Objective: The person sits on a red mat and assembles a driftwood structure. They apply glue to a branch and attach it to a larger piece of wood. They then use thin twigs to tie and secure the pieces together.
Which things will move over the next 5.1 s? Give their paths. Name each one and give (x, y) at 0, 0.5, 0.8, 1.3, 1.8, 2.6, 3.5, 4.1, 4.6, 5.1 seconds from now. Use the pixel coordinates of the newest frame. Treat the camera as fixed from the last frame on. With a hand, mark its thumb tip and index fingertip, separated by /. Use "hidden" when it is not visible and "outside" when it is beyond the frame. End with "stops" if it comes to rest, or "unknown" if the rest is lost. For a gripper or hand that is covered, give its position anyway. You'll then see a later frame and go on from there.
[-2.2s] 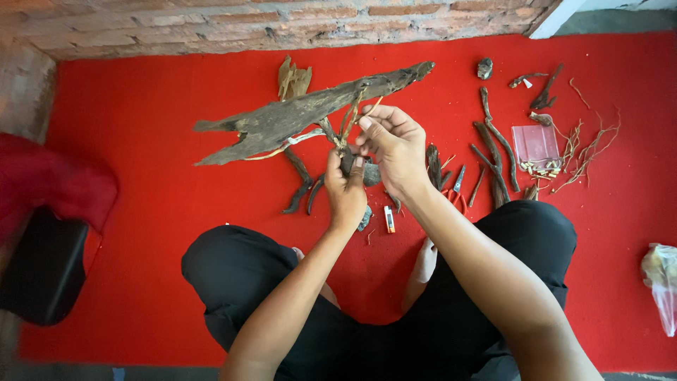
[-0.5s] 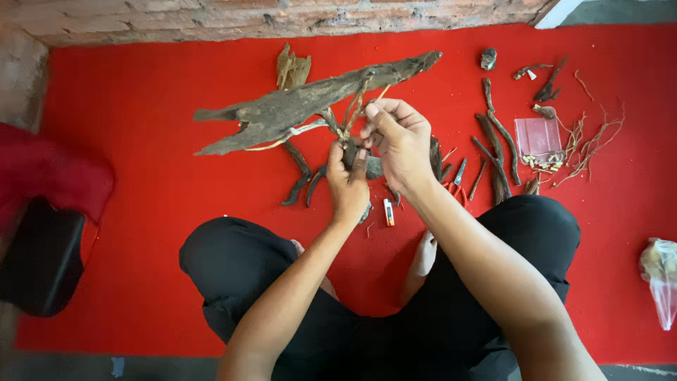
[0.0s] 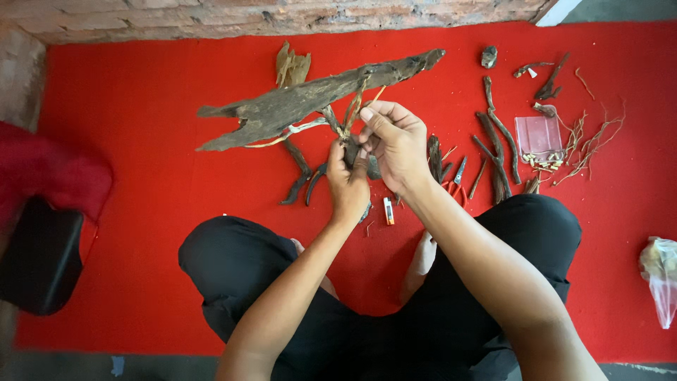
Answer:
driftwood tree sculpture with flat bark top: (327, 104) (327, 104) (327, 103) (329, 103) (330, 103) (330, 103) (321, 105) (329, 135) (336, 149) (333, 137)
thin tan twig: (376, 98) (376, 99) (375, 100) (376, 99) (376, 98) (375, 99) (378, 102) (409, 101) (420, 99) (416, 97)
left hand: (362, 146)/(362, 144) (363, 148)/(363, 144) (363, 148)/(362, 144) (365, 149)/(364, 144) (368, 149)/(365, 143) (368, 149)/(365, 143) (361, 147)/(358, 140) (348, 163)/(348, 159) (351, 171)/(351, 168) (352, 164)/(348, 160)
right hand: (363, 109)/(365, 108) (363, 111)/(366, 110) (362, 112)/(365, 111) (363, 111)/(366, 111) (364, 111)/(367, 111) (365, 109)/(368, 111) (368, 111)/(367, 108) (403, 115)/(399, 110) (418, 117)/(413, 109) (414, 114)/(408, 106)

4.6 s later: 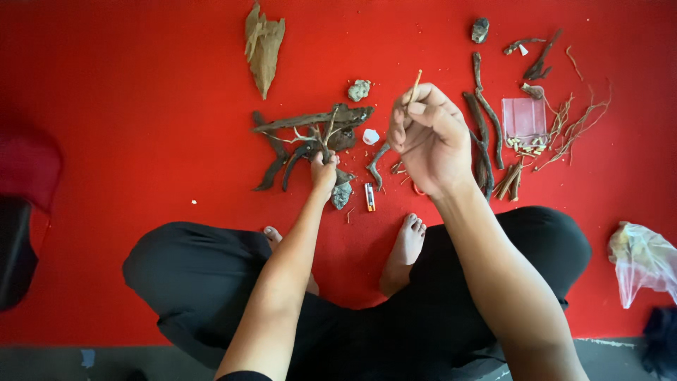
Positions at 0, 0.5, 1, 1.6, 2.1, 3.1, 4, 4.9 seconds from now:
driftwood tree sculpture with flat bark top: (317, 129) (314, 116) (314, 107) (298, 93) (296, 84) (320, 78) (343, 73) (335, 101)
thin tan twig: (414, 90) (409, 86) (411, 85) (368, 148) (357, 129) hidden hidden (324, 153)
left hand: (334, 154)/(334, 150) (335, 146)/(330, 141) (335, 141)/(331, 135) (322, 127)/(319, 119) (326, 125)/(324, 115) (355, 136)/(343, 125) (347, 157)/(322, 126) (313, 157)/(306, 150)
right hand: (411, 110)/(405, 101) (406, 106)/(399, 96) (407, 105)/(403, 95) (374, 152)/(372, 152) (352, 133)/(354, 135) (341, 118)/(344, 110) (370, 133)/(359, 129) (362, 144)/(354, 132)

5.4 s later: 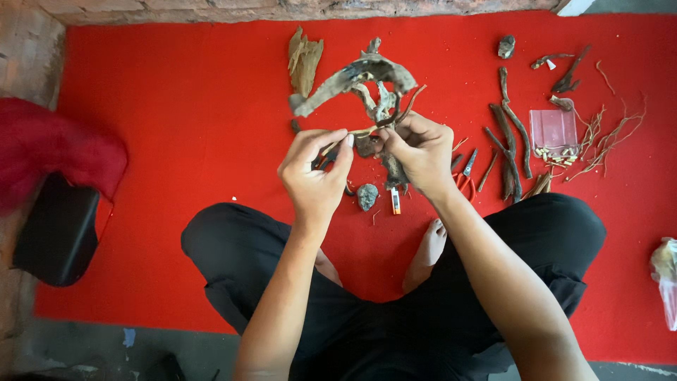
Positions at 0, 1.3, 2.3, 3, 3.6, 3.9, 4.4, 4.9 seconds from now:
driftwood tree sculpture with flat bark top: (372, 101) (399, 50) (438, 20) (425, 22) (415, 9) (408, 5) outside (379, 6)
thin tan twig: (352, 135) (311, 113) (362, 158) (354, 154) (339, 137) (331, 128) (316, 110) (317, 111)
black pruning shears: (327, 157) (327, 157) (327, 157) (327, 157) (324, 175) (327, 182) stops
left hand: (349, 135)/(347, 130) (318, 106)/(326, 106) (367, 167)/(367, 166) (355, 164)/(356, 165) (341, 187)/(332, 185) (334, 140)/(331, 143) (320, 119)/(314, 117) (388, 96)/(397, 69)
right hand: (382, 131)/(383, 127) (399, 112)/(398, 108) (455, 94)/(461, 93) (448, 96)/(452, 98) (439, 92)/(444, 93) (441, 89)/(445, 90) (422, 95)/(427, 88) (401, 98)/(405, 91)

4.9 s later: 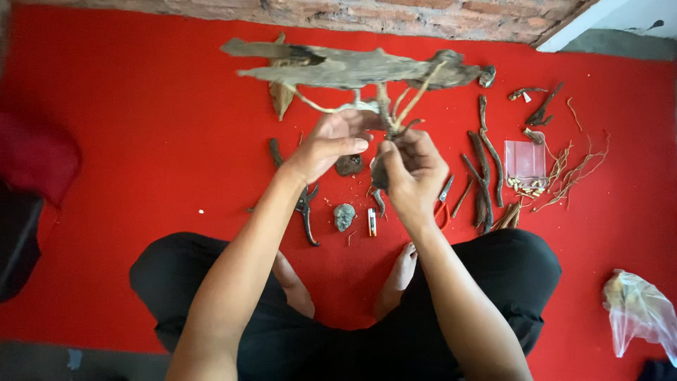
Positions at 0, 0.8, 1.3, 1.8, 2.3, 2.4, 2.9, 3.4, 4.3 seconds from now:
driftwood tree sculpture with flat bark top: (370, 87) (336, 103) (342, 122) (340, 127) stops
short thin tan twig: hidden hidden hidden hidden hidden hidden hidden (368, 180) (338, 144)
left hand: (372, 142)/(383, 112) (290, 155)/(286, 139) (306, 157)/(300, 139) (303, 155)/(299, 136) (306, 153)/(301, 135) (308, 150)/(305, 132) (313, 151)/(309, 133) (314, 154)/(309, 134) (333, 144)/(339, 140)
right hand: (385, 143)/(390, 135) (340, 136)/(345, 132) (340, 148)/(347, 145) (340, 153)/(346, 150) (355, 167)/(357, 166) (371, 178)/(372, 176) (364, 192)/(369, 193) (365, 189)/(369, 187) (354, 154)/(348, 150)

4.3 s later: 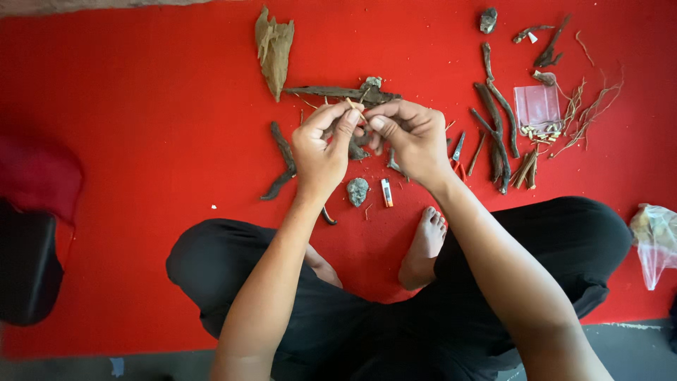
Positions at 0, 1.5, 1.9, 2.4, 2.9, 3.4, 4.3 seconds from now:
short thin tan twig: (357, 110) (370, 126) (377, 126) (383, 120) (385, 114) (387, 122) (393, 91)
left hand: (353, 110)/(358, 105) (370, 130)/(374, 129) (372, 134)/(374, 123) (374, 134)/(376, 128) (350, 129)/(350, 120) (348, 132)/(335, 128) (369, 130)/(367, 122)
right hand: (374, 119)/(367, 116) (374, 127)/(375, 121) (388, 114)/(392, 117) (388, 116)/(389, 115) (379, 116)/(379, 116) (382, 129)/(384, 123) (382, 98)/(385, 97)

